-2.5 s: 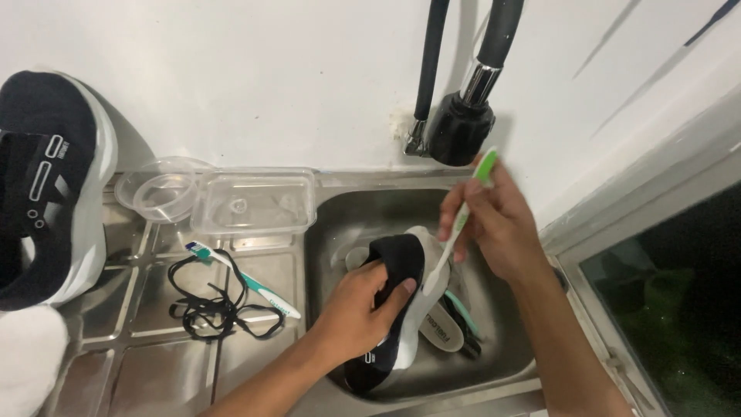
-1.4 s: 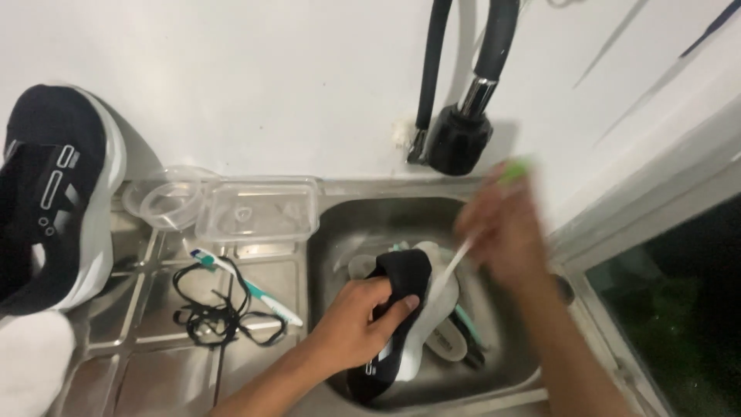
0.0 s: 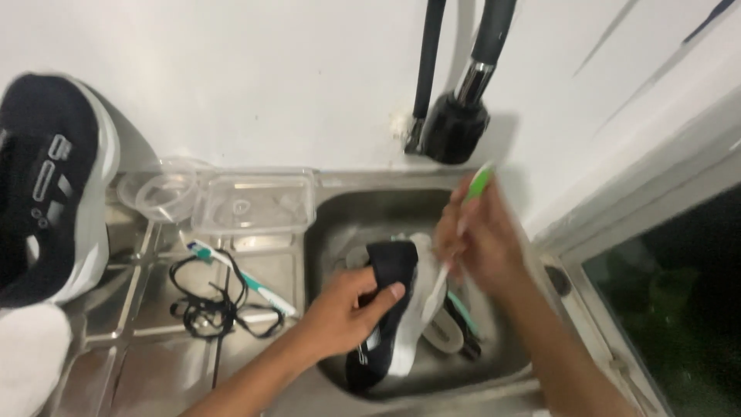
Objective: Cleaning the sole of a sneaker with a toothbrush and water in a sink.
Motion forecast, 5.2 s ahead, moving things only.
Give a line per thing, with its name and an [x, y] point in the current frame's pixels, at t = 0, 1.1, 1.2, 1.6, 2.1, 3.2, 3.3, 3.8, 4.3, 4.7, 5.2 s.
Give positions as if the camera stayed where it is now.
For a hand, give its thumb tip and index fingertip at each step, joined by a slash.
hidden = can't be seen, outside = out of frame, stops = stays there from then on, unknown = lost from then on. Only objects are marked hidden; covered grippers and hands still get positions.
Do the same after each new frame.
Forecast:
white and lime green toothbrush: [459, 232] [463, 222] [442, 234] [452, 223] [447, 230] [448, 226] [460, 222] [458, 232] [448, 231] [441, 238] [440, 248]
left hand: [401, 289]/[382, 306] [395, 283]/[375, 316] [393, 287]/[377, 316] [397, 286]/[359, 321] [393, 281]/[364, 314] [380, 269]/[351, 303] [378, 270]/[374, 294] [384, 260]/[383, 283] [381, 264]/[380, 291] [381, 263]/[386, 283] [386, 266]/[379, 286]
right hand: [464, 208]/[456, 202] [506, 171]/[490, 181] [470, 186]/[462, 198] [496, 174]/[483, 198] [493, 178]/[473, 192] [483, 180]/[461, 190] [506, 169]/[485, 175] [484, 207]/[464, 198] [474, 198]/[447, 216] [452, 218]/[434, 255] [450, 238]/[440, 238]

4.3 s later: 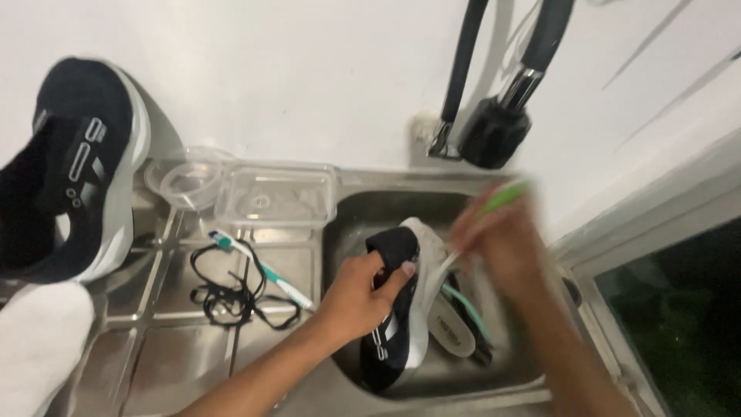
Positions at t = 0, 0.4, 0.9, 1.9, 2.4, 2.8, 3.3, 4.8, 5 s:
black sneaker with white sole: [402, 303] [399, 303] [399, 300] [401, 273] [386, 263] [379, 262] [381, 244] [381, 262] [380, 263]
white and lime green toothbrush: [472, 232] [467, 238] [470, 247] [467, 208] [444, 199] [436, 202] [444, 216] [456, 193] [477, 192]
left hand: [402, 262]/[400, 288] [402, 260]/[406, 281] [407, 264]/[398, 283] [396, 254]/[392, 259] [376, 233]/[378, 213] [367, 226]/[367, 207] [361, 232]/[361, 220] [358, 227]/[371, 248] [367, 231]/[379, 248]
right hand: [502, 199]/[472, 216] [480, 219]/[459, 255] [481, 238]/[470, 237] [463, 196]/[451, 194] [440, 214]/[435, 204] [425, 215]/[421, 205] [434, 216]/[439, 207] [441, 213]/[441, 190] [463, 195]/[469, 185]

